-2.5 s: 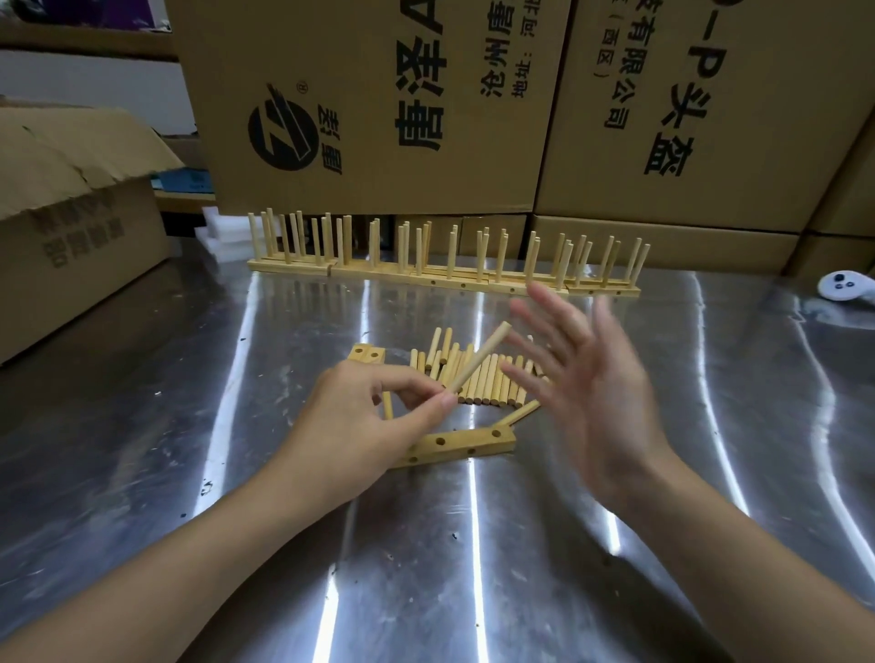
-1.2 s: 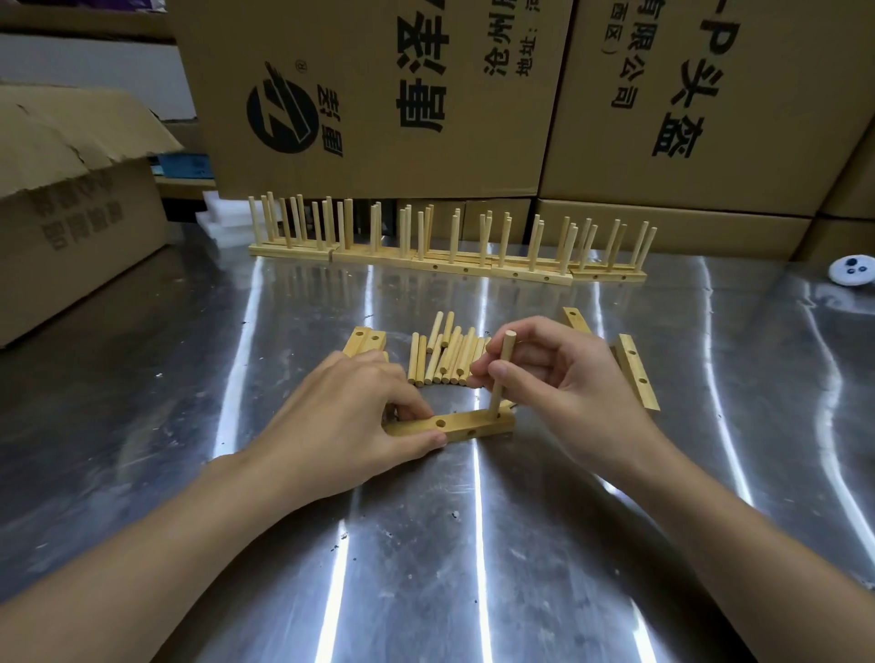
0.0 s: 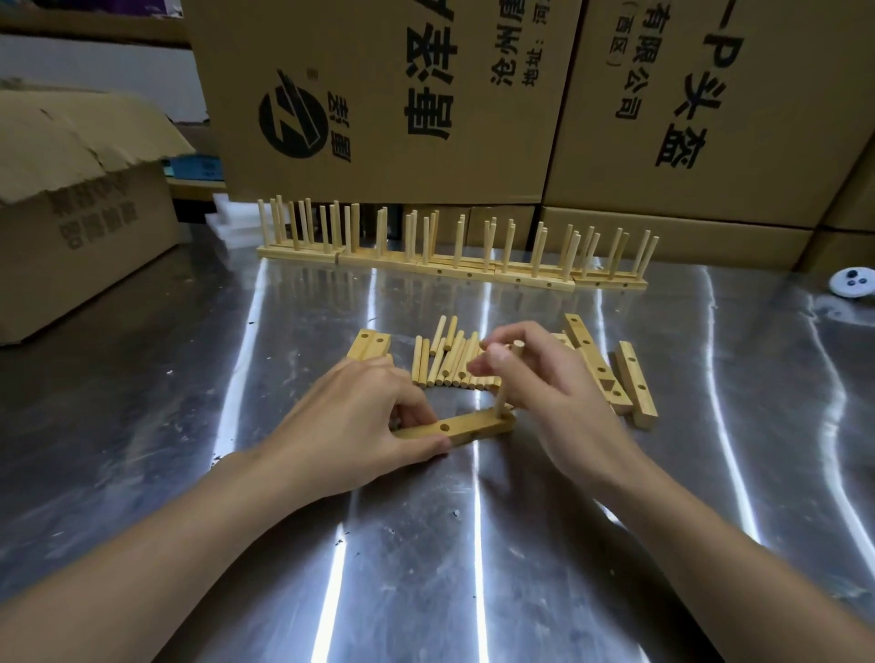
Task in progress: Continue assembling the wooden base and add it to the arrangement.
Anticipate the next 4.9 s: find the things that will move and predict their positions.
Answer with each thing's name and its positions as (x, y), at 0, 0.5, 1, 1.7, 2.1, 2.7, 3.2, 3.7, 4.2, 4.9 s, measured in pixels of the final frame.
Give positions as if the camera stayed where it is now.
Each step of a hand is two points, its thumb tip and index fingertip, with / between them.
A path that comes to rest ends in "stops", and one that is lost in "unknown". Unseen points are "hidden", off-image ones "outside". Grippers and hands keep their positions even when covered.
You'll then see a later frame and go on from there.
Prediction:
wooden dowel: (507, 379) hidden hidden hidden hidden (520, 406) (516, 412) (517, 412) stops
left hand: (461, 440)/(443, 429) (460, 446)/(440, 432) (458, 443)/(435, 429) (454, 443)/(433, 433) (454, 446)/(434, 436) (454, 433)/(459, 410) stops
right hand: (497, 349)/(483, 357) (507, 340)/(522, 368) (507, 339)/(521, 367) (508, 336)/(517, 365) (506, 337)/(510, 368) (578, 319)/(551, 322) (526, 365)/(517, 355) (510, 377)/(511, 363) (495, 383)/(494, 361) (494, 397)/(477, 389)

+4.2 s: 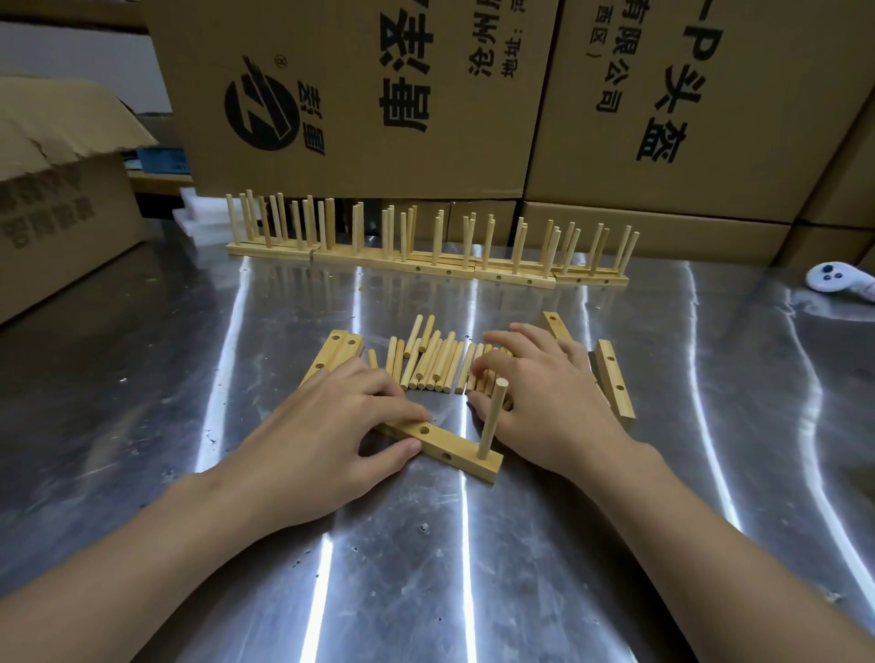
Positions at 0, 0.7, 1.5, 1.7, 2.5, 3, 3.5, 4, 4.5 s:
wooden base block with holes: (435, 440) (434, 442) (412, 452) (401, 472) (440, 439) (434, 439) (438, 441) (441, 438) (440, 429)
wooden dowel: (492, 418) (496, 414) (458, 355) (442, 361) (389, 397) (388, 399) (388, 399) (390, 396) (382, 394)
wooden dowel: hidden (458, 404) (499, 347) (507, 342) (459, 380) (449, 383) (457, 385) (451, 386) (469, 323)
left hand: (426, 443)/(439, 413) (423, 439)/(434, 410) (446, 373)/(459, 314) (433, 372)/(450, 356) (402, 409)/(386, 397) (403, 410)/(388, 395) (403, 410)/(389, 397) (418, 446)/(408, 420) (416, 438)/(404, 430)
right hand: (470, 386)/(470, 363) (469, 400)/(451, 393) (503, 332)/(502, 300) (515, 324)/(516, 282) (474, 366)/(447, 361) (461, 365)/(439, 363) (457, 390)/(454, 369) (438, 395)/(435, 362) (454, 331)/(447, 347)

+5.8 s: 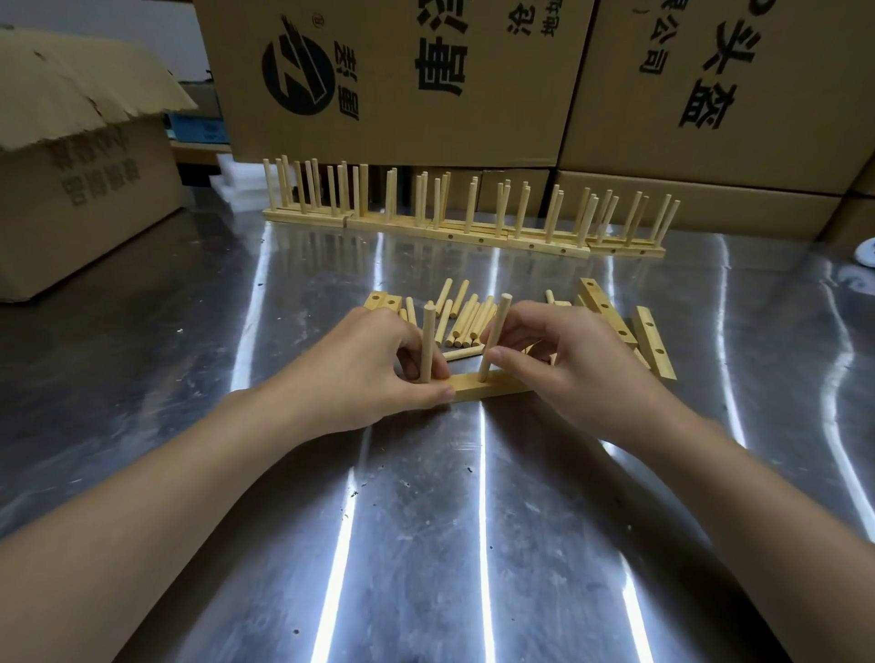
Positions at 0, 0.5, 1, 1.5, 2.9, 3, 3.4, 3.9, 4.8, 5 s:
wooden base block with holes: (479, 385) (481, 386) (479, 386) (477, 387) (445, 383) stops
wooden dowel: (427, 343) (425, 343) (425, 343) (427, 344) (385, 339) stops
wooden dowel: (494, 336) (487, 336) (484, 370) hidden (446, 336) stops
wooden dowel: hidden hidden hidden hidden (514, 327) (515, 326) (507, 328) (555, 285) (507, 328) (509, 328)
left hand: (453, 391)/(447, 382) (457, 390)/(446, 383) (455, 392)/(445, 382) (454, 391)/(442, 380) (420, 384)/(410, 375) stops
right hand: (492, 353)/(483, 348) (489, 273)/(465, 302) (488, 294)/(484, 319) (483, 293)/(484, 327) (529, 313)/(514, 299) (532, 312)/(517, 298) (513, 318)/(503, 308) (541, 309)/(541, 284) (505, 346)/(492, 344) (505, 346)/(493, 343)

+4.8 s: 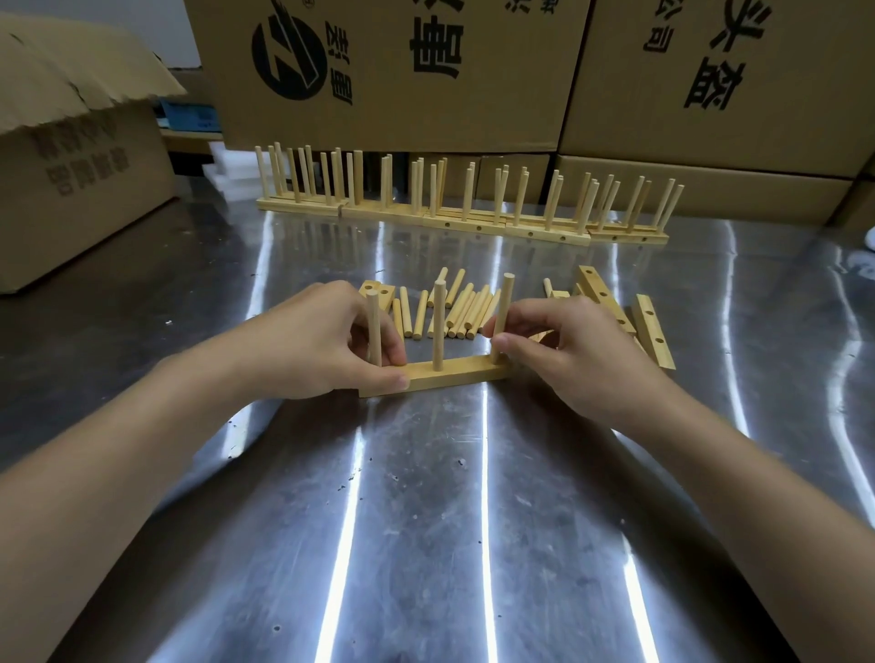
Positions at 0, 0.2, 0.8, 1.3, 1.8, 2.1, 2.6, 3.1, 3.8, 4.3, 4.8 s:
wooden base block with holes: (437, 373) (437, 374) (437, 371) (437, 370) (436, 372) (435, 373) (434, 373) (433, 374) (443, 351) (523, 153) (633, 216)
wooden dowel: (375, 328) (374, 328) (374, 330) (376, 330) (375, 331) (375, 332) (376, 330) (374, 329) (399, 302) (507, 121) (615, 201)
wooden dowel: (439, 325) (438, 326) (438, 325) (437, 325) (434, 323) (435, 326) (436, 324) (435, 324) (453, 309) (542, 129) (647, 199)
wooden dowel: (500, 317) (502, 317) (501, 316) hidden hidden hidden (498, 321) (500, 323) (504, 327) (574, 146) (677, 206)
left hand: (411, 377)/(402, 368) (412, 377)/(403, 368) (413, 378)/(400, 366) (413, 379)/(397, 369) (411, 378)/(396, 368) (410, 378)/(394, 370) (413, 380)/(395, 370) (412, 380)/(404, 362) (424, 353)/(410, 349) (326, 247)/(318, 208) (317, 279)/(327, 268)
right hand: (498, 336)/(485, 334) (498, 336)/(486, 333) (518, 244)/(482, 281) (497, 276)/(491, 300) (500, 262)/(495, 285) (506, 262)/(497, 292) (548, 218)/(496, 244) (455, 245)/(475, 284) (455, 243)/(456, 254) (551, 120)/(553, 107) (657, 186)/(655, 187)

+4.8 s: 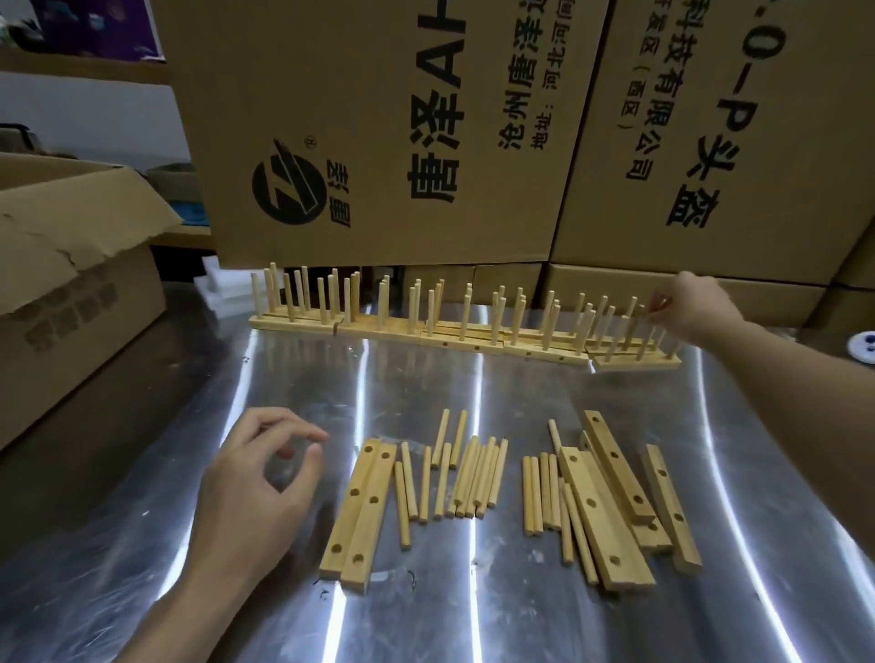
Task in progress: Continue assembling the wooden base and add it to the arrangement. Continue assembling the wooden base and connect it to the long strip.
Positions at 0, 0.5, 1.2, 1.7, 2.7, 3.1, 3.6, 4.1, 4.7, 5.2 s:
wooden base block with holes: (618, 465) (618, 465) (618, 465) (618, 465) (618, 465) (619, 456) (527, 450) (488, 454) (490, 454) (470, 453)
left hand: (314, 453)/(326, 447) (314, 453)/(328, 452) (325, 453)/(335, 462) (389, 514)/(390, 452) (353, 430)/(370, 441) (358, 426)/(372, 438) (388, 423)/(405, 424) (476, 460)/(504, 457) (476, 449)/(510, 441) (468, 445)/(460, 434)
right hand: (652, 317)/(650, 319) (644, 319)/(643, 315) (491, 383)/(497, 388) (435, 559)/(460, 567) (615, 394)/(630, 429) (600, 476)/(643, 489) (533, 465)/(523, 494) (544, 491)/(544, 501) (518, 503)/(523, 492) (490, 532)/(508, 475)

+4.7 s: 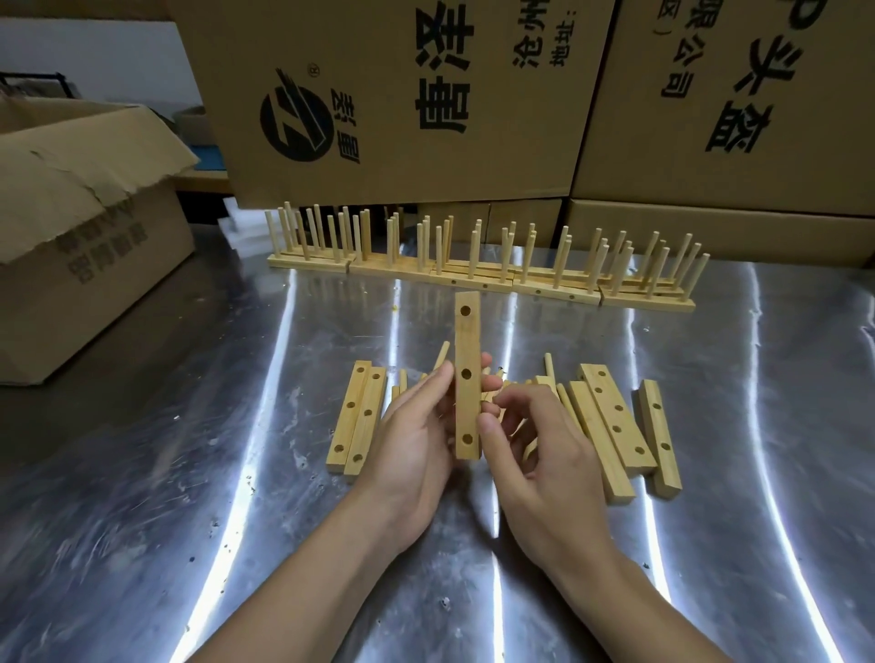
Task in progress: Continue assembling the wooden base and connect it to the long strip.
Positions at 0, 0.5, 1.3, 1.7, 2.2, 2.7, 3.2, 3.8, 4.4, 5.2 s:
wooden base block with holes: (468, 375) (451, 374) (447, 484) (458, 495) (458, 494) (443, 490) (459, 488) (475, 486) (489, 486) (491, 488)
wooden dowel: hidden hidden hidden hidden (531, 370) (463, 384) (542, 421) (506, 472) (513, 455) (521, 434)
left hand: (454, 369)/(491, 364) (448, 366)/(445, 358) (342, 379)/(375, 370) (370, 376)/(390, 376) (493, 513)/(471, 478) (474, 393)/(469, 401) (504, 499)/(487, 457) (495, 485)/(487, 465) stops
right hand: (488, 417)/(494, 408) (460, 440)/(482, 392) (501, 478)/(501, 472) (501, 436)/(521, 454) (534, 385)/(522, 404) (474, 417)/(471, 406) (569, 368)/(547, 372) (535, 403)/(533, 430) (524, 414)/(540, 440) (593, 340)/(481, 393)

